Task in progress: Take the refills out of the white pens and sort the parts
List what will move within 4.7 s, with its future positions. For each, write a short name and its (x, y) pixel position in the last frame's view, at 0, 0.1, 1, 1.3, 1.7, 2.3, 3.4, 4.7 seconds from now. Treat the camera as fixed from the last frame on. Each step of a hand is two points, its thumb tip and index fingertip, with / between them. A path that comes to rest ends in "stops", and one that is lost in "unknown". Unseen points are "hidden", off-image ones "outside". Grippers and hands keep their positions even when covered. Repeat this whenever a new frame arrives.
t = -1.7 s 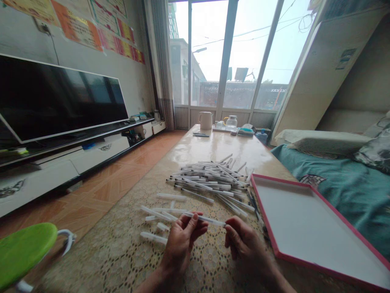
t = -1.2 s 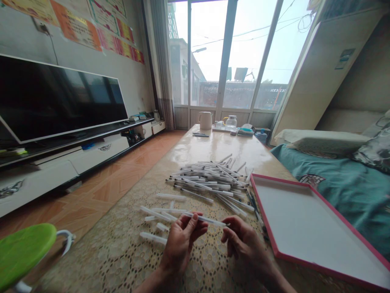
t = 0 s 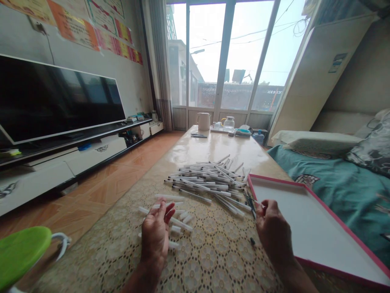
white pen: (196, 196) (196, 196) (197, 197) (225, 201) (209, 223) (209, 232) (203, 230) (205, 220)
left hand: (168, 204)/(166, 201) (167, 204)/(162, 199) (182, 209)/(180, 204) (188, 211)/(187, 209) (209, 225)/(211, 223) (204, 221)/(204, 229) (202, 218)/(201, 228) (201, 218)/(203, 219)
right hand: (259, 206)/(261, 207) (258, 207)/(259, 206) (214, 202)/(211, 203) (237, 197)/(238, 195) (213, 222)/(207, 209) (213, 231)/(214, 252) (210, 233)/(212, 251) (224, 223)/(221, 236)

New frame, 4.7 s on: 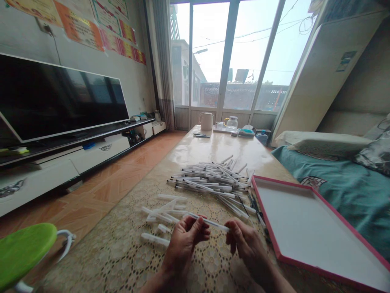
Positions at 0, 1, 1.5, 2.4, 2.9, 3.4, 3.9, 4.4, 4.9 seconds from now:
white pen: (209, 222) (206, 219) (214, 213) (217, 212) (208, 223) stops
translucent white pen barrel: (156, 239) (156, 239) (156, 251) (150, 250) stops
left hand: (205, 219)/(206, 221) (200, 215)/(200, 217) (177, 205)/(179, 197) (162, 201)/(166, 198) (210, 223)/(211, 221) stops
right hand: (229, 225)/(225, 239) (226, 227)/(224, 235) (234, 221)/(232, 231) (236, 220)/(234, 230) (227, 229)/(227, 242) (225, 231)/(226, 239) (227, 229)/(225, 238) (227, 229)/(225, 241) (225, 231)/(224, 235)

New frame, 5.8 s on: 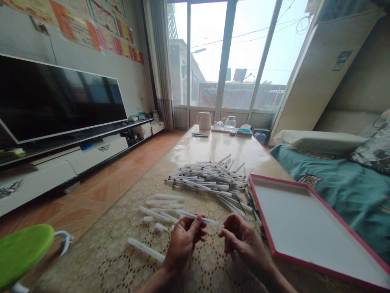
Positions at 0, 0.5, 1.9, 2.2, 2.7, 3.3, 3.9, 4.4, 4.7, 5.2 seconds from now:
white pen: (200, 218) (183, 210) (163, 195) stops
white pen: hidden hidden (228, 199) (243, 192) (209, 229) (210, 234) (227, 223) (211, 226) (205, 220) (203, 219)
left hand: (203, 217)/(204, 218) (188, 209)/(189, 208) (191, 213)/(188, 208) (195, 216)/(194, 213) (211, 224)/(213, 226) (206, 220)/(208, 231) (194, 212)/(196, 217) (213, 228)/(214, 226) (202, 217)/(203, 218) (199, 215)/(200, 217)
right hand: (221, 228)/(225, 230) (243, 217)/(247, 225) (230, 199)/(230, 201) (255, 199)/(257, 195) (215, 230)/(208, 217) (212, 237)/(215, 255) (230, 230)/(233, 236) (216, 233)/(212, 236) (224, 224)/(221, 238) (225, 226)/(225, 242)

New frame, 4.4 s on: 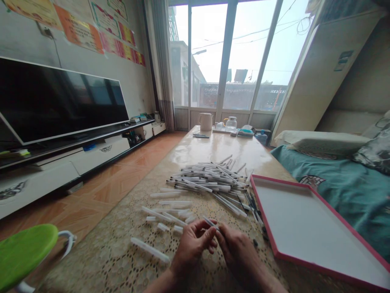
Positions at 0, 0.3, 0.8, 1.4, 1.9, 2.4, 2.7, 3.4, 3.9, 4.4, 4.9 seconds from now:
white pen: (213, 225) (207, 220) (205, 219) (205, 219) (206, 219) (205, 218) (206, 218) (205, 218) (206, 218) (206, 217) (185, 208)
left hand: (215, 227)/(216, 226) (204, 217)/(205, 218) (201, 215)/(202, 217) (200, 214)/(201, 216) (201, 214)/(201, 216) (201, 213)/(201, 216) (201, 213)/(202, 216) (201, 213)/(201, 215) (200, 213)/(201, 216) (200, 213)/(201, 215) (182, 205)/(182, 206)
right hand: (218, 232)/(214, 236) (226, 224)/(223, 238) (226, 226)/(227, 242) (228, 224)/(226, 239) (228, 223)/(226, 237) (229, 224)/(228, 237) (228, 225)/(226, 237) (228, 225)/(225, 237) (226, 227)/(224, 230) (223, 227)/(227, 230) (244, 215)/(246, 223)

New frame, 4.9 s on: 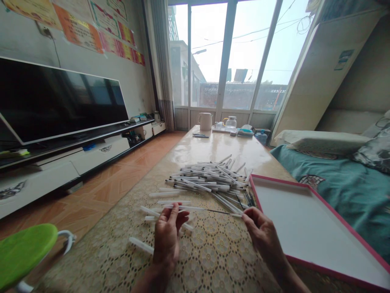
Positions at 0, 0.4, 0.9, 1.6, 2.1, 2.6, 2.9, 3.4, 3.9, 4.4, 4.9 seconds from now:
white pen: (184, 208) (170, 203) (170, 203) hidden hidden hidden hidden hidden hidden hidden hidden
white pen: hidden hidden (231, 202) (235, 208) (211, 220) (210, 234) (209, 233) (219, 225) (210, 227) (203, 217) (203, 217)
thin pen refill: (225, 213) (251, 205) hidden hidden hidden hidden hidden hidden hidden hidden hidden
left hand: (181, 205)/(180, 205) (168, 205)/(158, 197) (180, 208)/(176, 202) (198, 216)/(198, 215) (206, 221)/(208, 222) (208, 222)/(209, 232) (208, 221)/(208, 232) (193, 209)/(190, 204) (214, 228)/(215, 231) (196, 211)/(194, 212) (198, 214)/(197, 213)
right hand: (243, 214)/(245, 223) (259, 208)/(260, 206) (233, 210)/(230, 211) (229, 211)/(232, 212) (213, 227)/(215, 237) (212, 233)/(215, 257) (209, 237)/(216, 254) (222, 230)/(224, 238) (216, 235)/(215, 241) (225, 225)/(223, 240) (223, 228)/(222, 236)

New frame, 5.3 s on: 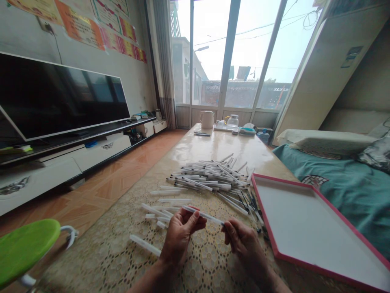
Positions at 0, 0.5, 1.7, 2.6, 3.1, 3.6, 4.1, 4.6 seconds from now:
white pen: (204, 215) (204, 214) (204, 215) (204, 215) (203, 214) (182, 204) (170, 201) hidden
thin pen refill: hidden hidden hidden hidden hidden (216, 217) (255, 203) hidden
left hand: (200, 213)/(197, 212) (200, 213)/(197, 211) (201, 214)/(198, 212) (202, 214)/(198, 212) (199, 212)/(197, 211) (184, 203)/(181, 205) (171, 203)/(159, 194) (184, 207)/(181, 200)
right hand: (226, 224)/(224, 237) (225, 225)/(224, 233) (226, 223)/(222, 234) (227, 222)/(224, 234) (224, 224)/(226, 232) (230, 225)/(230, 231) (258, 211)/(260, 208) (237, 209)/(231, 210)

